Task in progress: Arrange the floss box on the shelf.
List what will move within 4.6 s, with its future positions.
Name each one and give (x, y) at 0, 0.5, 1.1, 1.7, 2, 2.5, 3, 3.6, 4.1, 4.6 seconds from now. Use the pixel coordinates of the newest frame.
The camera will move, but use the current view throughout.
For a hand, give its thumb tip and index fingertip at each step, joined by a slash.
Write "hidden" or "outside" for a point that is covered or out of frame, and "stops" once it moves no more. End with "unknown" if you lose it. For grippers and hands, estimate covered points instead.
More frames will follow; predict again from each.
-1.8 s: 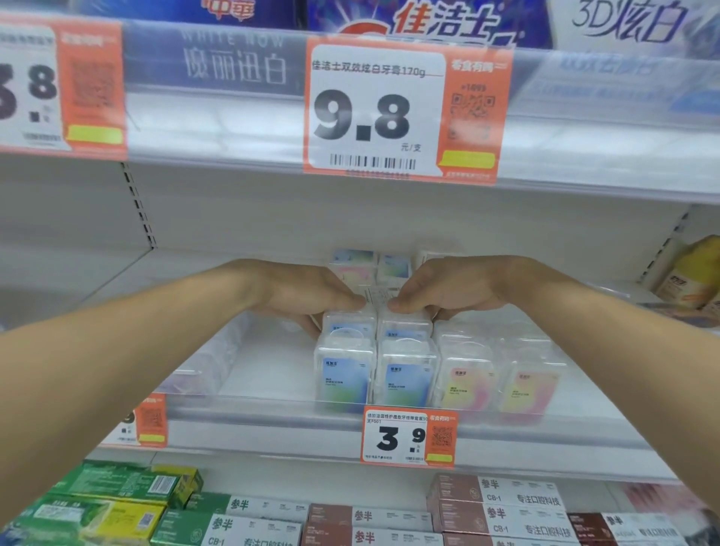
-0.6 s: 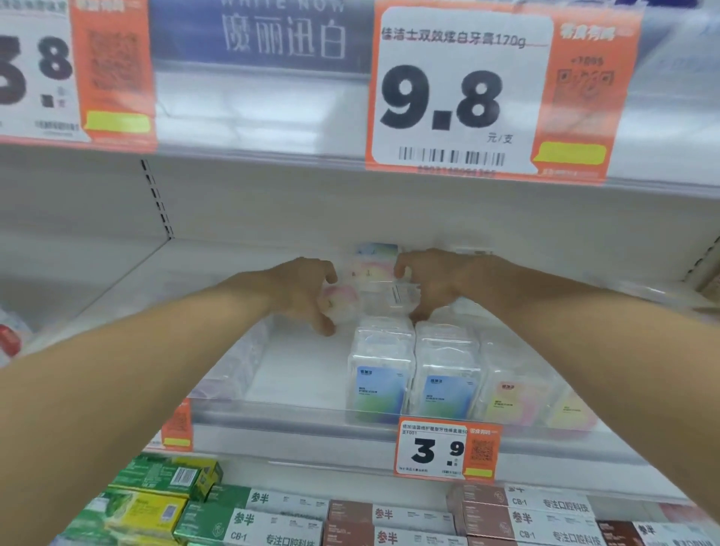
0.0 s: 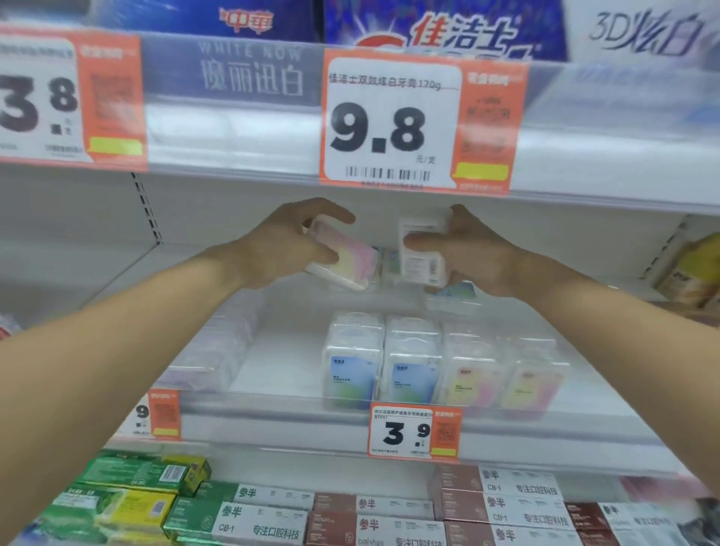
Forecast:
clear floss box with pink-yellow label: (343, 254) (369, 242) (353, 288) (447, 299) (463, 321) (466, 327) (465, 317) stops
clear floss box with pink-yellow label: (423, 251) (414, 238) (413, 288) (502, 300) (518, 323) (523, 334) (521, 321) stops
clear floss box with blue-green label: (454, 294) (454, 294) (454, 294) (454, 294) (454, 294) (454, 294) (454, 294) (436, 280) (352, 289) (349, 306)
clear floss box with blue-green label: hidden hidden hidden hidden (472, 271) (472, 271) (472, 271) (481, 277) (427, 279) (401, 302)
left hand: (337, 258)/(357, 226) (384, 255)/(388, 211) (364, 281)/(374, 253) (460, 294)/(457, 275) (486, 297)/(467, 311) (482, 305)/(469, 319) (438, 279)/(424, 273) (424, 301)/(437, 259) (357, 289)/(363, 266) (362, 279)/(362, 287)
right hand: (400, 240)/(414, 223) (391, 282)/(392, 210) (408, 293)/(418, 267) (501, 302)/(492, 293) (508, 301)/(503, 317) (510, 317)/(504, 327) (476, 259)/(477, 265) (469, 278)/(476, 254) (425, 272)/(425, 261) (392, 288)/(394, 293)

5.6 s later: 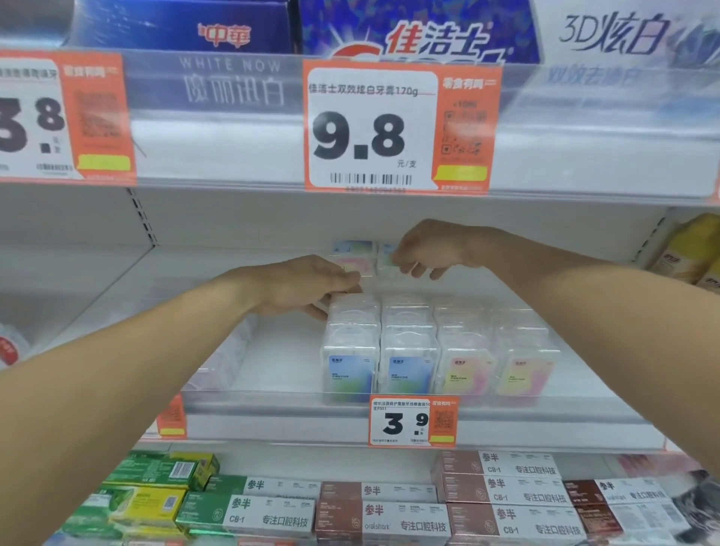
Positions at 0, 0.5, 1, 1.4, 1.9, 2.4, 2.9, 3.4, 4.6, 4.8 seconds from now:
clear floss box with blue-green label: (353, 248) (353, 248) (358, 245) (361, 234) (354, 290) (355, 290) (353, 297) (356, 291) stops
clear floss box with blue-green label: (389, 257) (390, 275) (396, 260) (415, 241) (405, 290) stops
clear floss box with pink-yellow label: (356, 266) (356, 266) (356, 266) (356, 266) hidden hidden hidden (334, 277) (422, 240) (452, 262)
clear floss box with pink-yellow label: (437, 245) (437, 245) (437, 245) (437, 245) (437, 245) (437, 245) (437, 245) (438, 246) (491, 245) (500, 263)
left hand: (358, 279)/(363, 299) (338, 243)/(320, 237) (357, 256)/(338, 253) (354, 220)/(347, 200) (364, 275)/(361, 284) (361, 261)/(357, 286) (363, 280)/(362, 293) (330, 256)/(319, 250) (418, 227)/(412, 211) (458, 246)/(458, 230)
right hand: (394, 258)/(399, 268) (372, 273)/(403, 265) (397, 256)/(393, 234) (410, 232)/(420, 218) (395, 278)/(395, 279) (399, 270)/(398, 280) (394, 286)/(399, 294) (451, 247)/(439, 224) (489, 252)/(490, 235) (504, 259)/(503, 255)

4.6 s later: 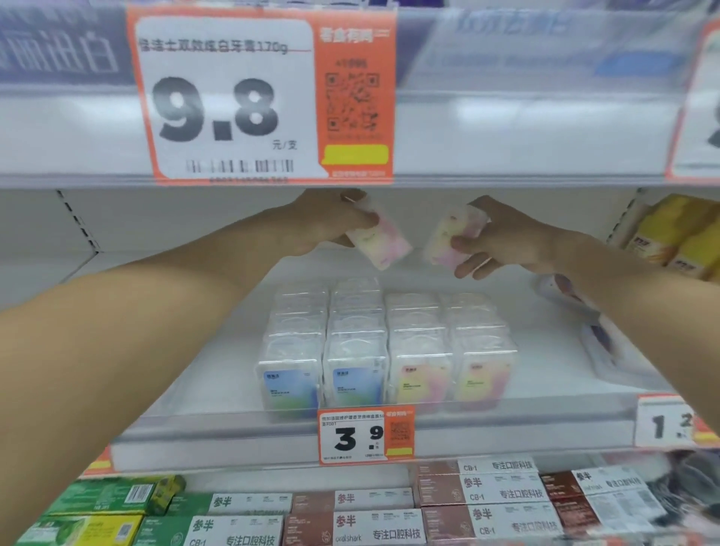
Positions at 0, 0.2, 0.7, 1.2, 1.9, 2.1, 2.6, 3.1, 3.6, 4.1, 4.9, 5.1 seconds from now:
clear floss box with pink-yellow label: (378, 234) (411, 257) (408, 280) (411, 298) (412, 292) (412, 292) (412, 292) (412, 292) (412, 292) (412, 292) hidden hidden
clear floss box with pink-yellow label: (454, 236) (466, 256) (462, 278) (463, 297) stops
flat floss box with red-blue label: hidden hidden hidden hidden (687, 339) (687, 339) (687, 339) (687, 339) (687, 339) (687, 339) (661, 322) (672, 338)
left hand: (373, 221)/(368, 204) (417, 240)/(417, 222) (421, 260)/(414, 266) (427, 284)/(418, 288) (341, 243)/(328, 249) (321, 291)/(303, 275) (323, 285)/(294, 263) (372, 274)/(370, 288) (378, 276)/(377, 285) (300, 284)/(304, 289) (436, 273)/(448, 273) (643, 385)/(639, 367)
right hand: (451, 245)/(453, 226) (468, 251)/(467, 247) (460, 257)/(455, 269) (454, 278)/(449, 288) (463, 273)/(468, 266) (450, 288)/(470, 271) (449, 281)/(471, 266) (394, 279)/(386, 286) (394, 284)/(394, 288) (448, 269)/(470, 292) (625, 299)/(632, 283) (648, 323)/(695, 300)

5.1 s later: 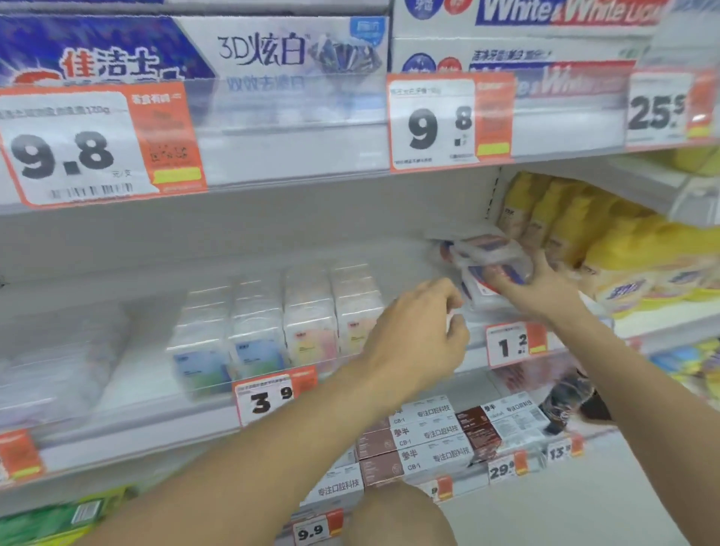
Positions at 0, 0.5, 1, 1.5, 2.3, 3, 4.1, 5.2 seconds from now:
flat floss box with red-blue label: (486, 247) (459, 270) (441, 261) (451, 262) (464, 260) (394, 259) stops
flat floss box with red-blue label: hidden (477, 292) (455, 280) (463, 282) (480, 279) (434, 273) stops
flat floss box with red-blue label: (495, 279) (523, 275) (525, 282) (524, 288) (522, 273) (573, 263) (526, 295) (526, 295)
flat floss box with red-blue label: hidden hidden (501, 284) (501, 284) (501, 284) (516, 297) (514, 293) (480, 298)
flat floss box with red-blue label: hidden hidden hidden (552, 267) hidden hidden (520, 256) (510, 256)
left hand: (456, 312)/(458, 301) (475, 297)/(450, 259) (464, 282)/(426, 251) (461, 301)/(436, 257) (472, 309)/(451, 276) (493, 309)/(509, 286) (518, 304)/(512, 275) (482, 316)/(457, 283)
right hand: (487, 271)/(526, 250) (503, 272)/(501, 247) (524, 291)/(535, 256) (503, 305)/(509, 276) (502, 278)/(512, 252) (556, 256)/(574, 244) (528, 261)/(535, 238) (510, 261)/(511, 246)

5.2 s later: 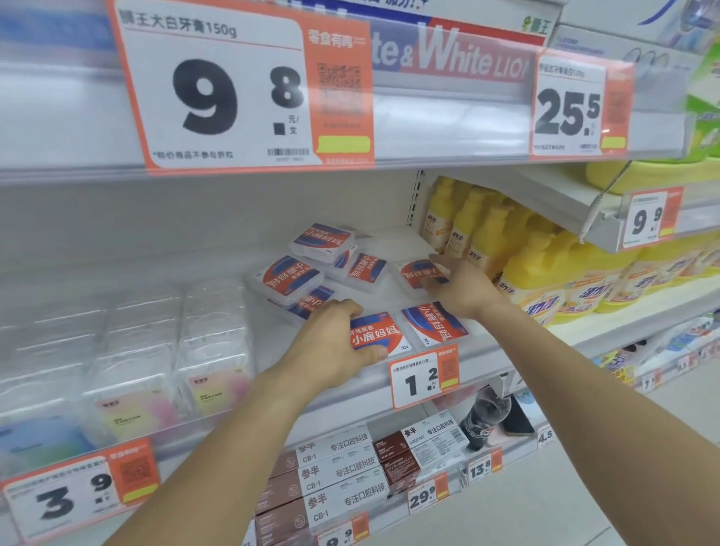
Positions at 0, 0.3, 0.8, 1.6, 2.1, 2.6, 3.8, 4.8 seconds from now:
flat floss box with red-blue label: (375, 334) (378, 335) (385, 338) (391, 340) (391, 340) (391, 340) hidden hidden
flat floss box with red-blue label: (421, 275) (420, 271) (420, 271) (411, 257) (433, 272) (449, 306) (444, 313) (439, 315)
flat floss box with red-blue label: (323, 239) (323, 239) (323, 239) (323, 239) (347, 241) (406, 312) (396, 328) (387, 328)
flat floss box with red-blue label: (335, 259) (335, 259) (335, 259) (335, 259) (335, 259) (335, 259) (335, 259) (310, 240)
left hand: (386, 349)/(362, 306) (384, 343)/(367, 307) (392, 349)/(378, 310) (382, 295)/(373, 272) (352, 269)/(331, 215) (430, 350)/(377, 277) (396, 300)/(369, 271) (315, 270)/(288, 278)
right hand: (424, 278)/(427, 260) (429, 332)/(440, 304) (434, 335)/(424, 305) (392, 266)/(427, 231) (428, 288)/(428, 245) (437, 285)/(423, 280) (443, 272)/(451, 253) (316, 265)/(328, 224)

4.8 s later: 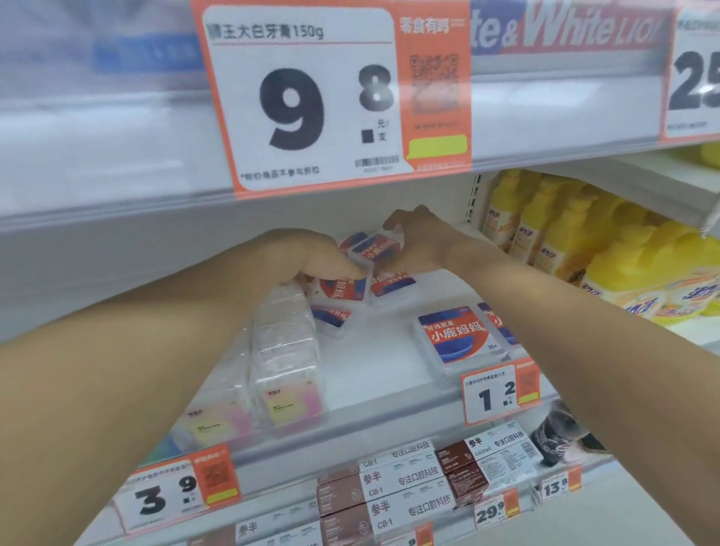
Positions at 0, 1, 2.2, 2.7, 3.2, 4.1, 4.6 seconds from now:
flat floss box with red-blue label: (341, 287) (346, 285) (444, 289) (421, 298) stops
flat floss box with red-blue label: (377, 248) (379, 249) (493, 273) (470, 285) stops
flat floss box with red-blue label: (393, 283) (393, 283) (393, 283) (393, 283) (393, 283) (406, 246) (445, 241)
flat floss box with red-blue label: (353, 242) (353, 242) (353, 242) (353, 242) (353, 242) (444, 216) (483, 264)
left hand: (375, 275)/(347, 284) (363, 306)/(357, 263) (430, 285)/(425, 273) (406, 297)/(402, 285) (416, 291)/(409, 285) (382, 246)/(369, 241) (413, 249)/(408, 251)
right hand: (375, 269)/(384, 226) (381, 262)/(392, 255) (497, 281)/(510, 274) (477, 297)/(480, 271) (480, 292)/(494, 293) (442, 229)/(459, 196) (475, 258)/(463, 246)

